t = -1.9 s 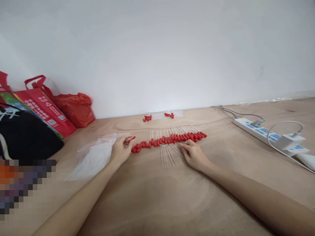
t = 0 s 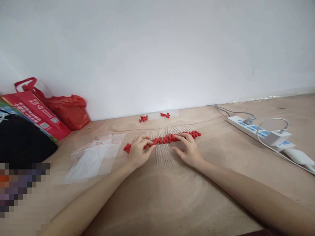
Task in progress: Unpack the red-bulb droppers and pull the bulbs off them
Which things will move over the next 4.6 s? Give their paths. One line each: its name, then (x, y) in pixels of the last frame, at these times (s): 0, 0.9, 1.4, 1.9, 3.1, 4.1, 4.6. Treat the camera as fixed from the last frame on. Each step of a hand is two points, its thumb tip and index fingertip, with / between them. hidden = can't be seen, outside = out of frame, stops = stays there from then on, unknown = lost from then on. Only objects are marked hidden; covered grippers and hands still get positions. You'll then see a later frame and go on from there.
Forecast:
red rubber bulb: (149, 144) (161, 159) (147, 155) (127, 141) hidden hidden hidden
clear glass dropper tube: (160, 136) (168, 158) (176, 150) (176, 151) (174, 156) hidden hidden
red rubber bulb: hidden hidden hidden hidden (166, 137) (158, 160) (160, 163)
clear glass dropper tube: hidden hidden hidden hidden (167, 131) (169, 158) (168, 161)
left hand: (154, 145)/(153, 145) (162, 161)/(164, 159) (153, 157)/(154, 159) (128, 144)/(128, 139) (172, 137)/(168, 138) (160, 164)/(161, 155) (158, 163)/(161, 166)
right hand: (175, 147)/(173, 138) (168, 159)/(164, 157) (173, 155)/(172, 154) (178, 149)/(173, 147) (183, 140)/(180, 140) (170, 160)/(164, 159) (170, 161)/(169, 161)

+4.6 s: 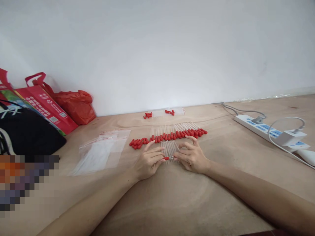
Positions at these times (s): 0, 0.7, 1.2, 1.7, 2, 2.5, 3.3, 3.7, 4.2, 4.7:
red rubber bulb: (166, 159) (139, 138) (133, 137) (131, 137) hidden hidden hidden hidden hidden hidden
clear glass dropper tube: (173, 157) (181, 143) (176, 152) (178, 152) hidden hidden hidden hidden hidden hidden
red rubber bulb: hidden hidden hidden hidden (153, 139) (152, 138) (166, 155) (165, 155) (167, 157) (150, 154)
clear glass dropper tube: hidden hidden hidden hidden (154, 131) (153, 130) (176, 153) (175, 155) (174, 157) (179, 148)
left hand: (164, 159)/(167, 161) (141, 140)/(142, 136) (140, 136)/(137, 136) (135, 133)/(134, 135) (147, 135)/(144, 136) (152, 138)/(149, 140) (162, 157)/(164, 156) (168, 158)/(169, 155) (165, 158)/(166, 159) (148, 154)/(151, 152)
right hand: (176, 157)/(175, 157) (183, 146)/(178, 143) (176, 150)/(175, 146) (179, 145)/(177, 145) (182, 141)/(180, 143) (185, 140)/(183, 141) (175, 155)/(171, 152) (176, 156)/(172, 155) (177, 157)/(175, 157) (186, 148)/(183, 148)

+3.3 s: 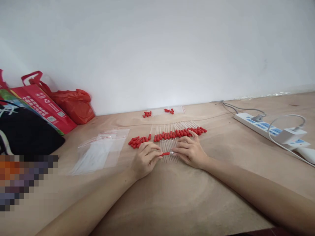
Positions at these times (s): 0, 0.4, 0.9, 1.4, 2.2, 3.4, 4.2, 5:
red rubber bulb: (165, 154) (164, 154) (166, 156) (149, 153) (136, 137) hidden hidden hidden
clear glass dropper tube: (175, 152) (174, 154) (174, 155) (179, 147) (179, 150) hidden hidden hidden
red rubber bulb: (150, 137) (150, 137) (150, 137) (150, 137) (150, 137) (161, 151) (166, 158) (140, 138)
clear glass dropper tube: (151, 129) (151, 129) (151, 129) (151, 129) (151, 129) (173, 150) (173, 157) (183, 145)
left hand: (161, 156)/(163, 155) (167, 157)/(168, 154) (164, 157)/(165, 158) (146, 153)/(150, 151) (141, 137)/(138, 136) (163, 151)/(161, 153) (167, 159)/(168, 159) (141, 139)/(140, 134)
right hand: (175, 154)/(170, 151) (175, 155)/(171, 154) (176, 155)/(174, 156) (185, 147)/(182, 147) (180, 147)/(179, 145) (179, 152)/(177, 138) (176, 157)/(173, 157) (187, 144)/(183, 143)

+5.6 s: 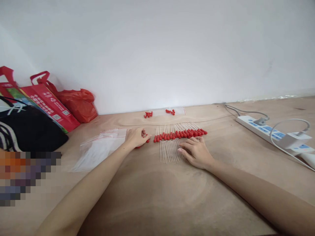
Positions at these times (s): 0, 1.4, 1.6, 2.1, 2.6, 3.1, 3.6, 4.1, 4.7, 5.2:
red rubber bulb: (155, 140) (163, 155) (162, 153) (164, 158) (149, 154) (140, 134) hidden hidden hidden hidden
clear glass dropper tube: (157, 131) (173, 153) (172, 153) (171, 157) (181, 149) (183, 149) (180, 152) hidden hidden hidden
red rubber bulb: hidden hidden hidden (158, 139) (158, 139) (158, 139) (158, 139) (154, 133) (164, 157) (165, 160)
clear glass dropper tube: hidden hidden hidden hidden hidden (159, 131) (159, 131) (159, 128) (174, 155) (172, 160)
left hand: (151, 136)/(145, 136) (162, 156)/(162, 156) (163, 158)/(164, 152) (162, 157)/(163, 159) (149, 154)/(152, 156) (142, 136)/(142, 133) (154, 137)/(149, 137) (155, 132)/(151, 137) (165, 158)/(164, 157) (163, 160)/(165, 163)
right hand: (180, 150)/(179, 148) (176, 155)/(171, 149) (174, 154)/(171, 152) (175, 157)/(174, 157) (184, 150)/(182, 150) (186, 145)/(184, 146) (178, 157)/(179, 146) (180, 151)/(180, 142) (174, 157)/(172, 155) (176, 160)/(173, 160)

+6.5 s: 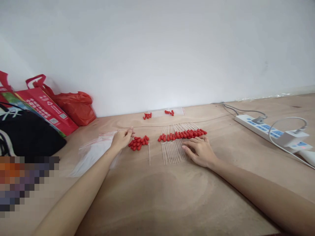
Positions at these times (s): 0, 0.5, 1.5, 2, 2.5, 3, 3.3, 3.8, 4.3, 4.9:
red rubber bulb: (159, 139) (161, 138) (166, 157) (166, 162) (151, 152) (142, 133) (142, 136) hidden hidden hidden
clear glass dropper tube: (163, 130) (164, 130) (175, 156) (173, 162) (182, 148) (188, 145) (186, 152) hidden hidden hidden
red rubber bulb: hidden hidden hidden hidden hidden (162, 138) (162, 138) (162, 137) (155, 151) (160, 156)
clear glass dropper tube: hidden hidden hidden hidden hidden hidden (166, 130) (166, 130) (168, 149) (168, 156)
left hand: (133, 129)/(134, 134) (160, 139)/(156, 139) (165, 159)/(164, 155) (167, 163)/(166, 165) (150, 151)/(154, 149) (144, 134)/(142, 132) (146, 130)/(143, 134) (165, 135)/(160, 140) (155, 151)/(154, 152) (161, 157)/(162, 155)
right hand: (184, 147)/(183, 147) (191, 138)/(190, 145) (175, 157)/(171, 154) (176, 161)/(174, 161) (186, 149)/(183, 148) (192, 144)/(187, 143) (188, 146)/(185, 145) (190, 141)/(187, 144) (181, 148)/(180, 137) (171, 156)/(169, 155)

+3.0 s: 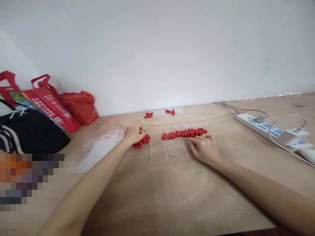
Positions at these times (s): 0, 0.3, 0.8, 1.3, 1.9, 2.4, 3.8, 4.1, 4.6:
clear glass dropper tube: (188, 144) (186, 150) hidden hidden hidden hidden hidden hidden hidden
red rubber bulb: (163, 136) (163, 136) (163, 136) (156, 149) (161, 154) (160, 157) (144, 147) hidden hidden
clear glass dropper tube: hidden (166, 129) (167, 128) (169, 147) (169, 154) (169, 157) (159, 149) stops
red rubber bulb: hidden hidden hidden (164, 137) (164, 137) (164, 137) (164, 137) (164, 137) (156, 131)
left hand: (145, 132)/(143, 131) (147, 129)/(144, 132) (166, 134)/(161, 138) (156, 149)/(155, 150) (162, 154)/(163, 152) (155, 154)/(154, 157) (144, 149)/(144, 146) (157, 139)/(155, 140) (157, 134)/(155, 136)
right hand: (193, 143)/(187, 141) (188, 144)/(185, 143) (190, 139)/(187, 142) (182, 146)/(181, 135) (171, 154)/(169, 152) (177, 155)/(177, 155) (158, 155)/(159, 149) (184, 142)/(185, 146) (186, 141)/(185, 133)

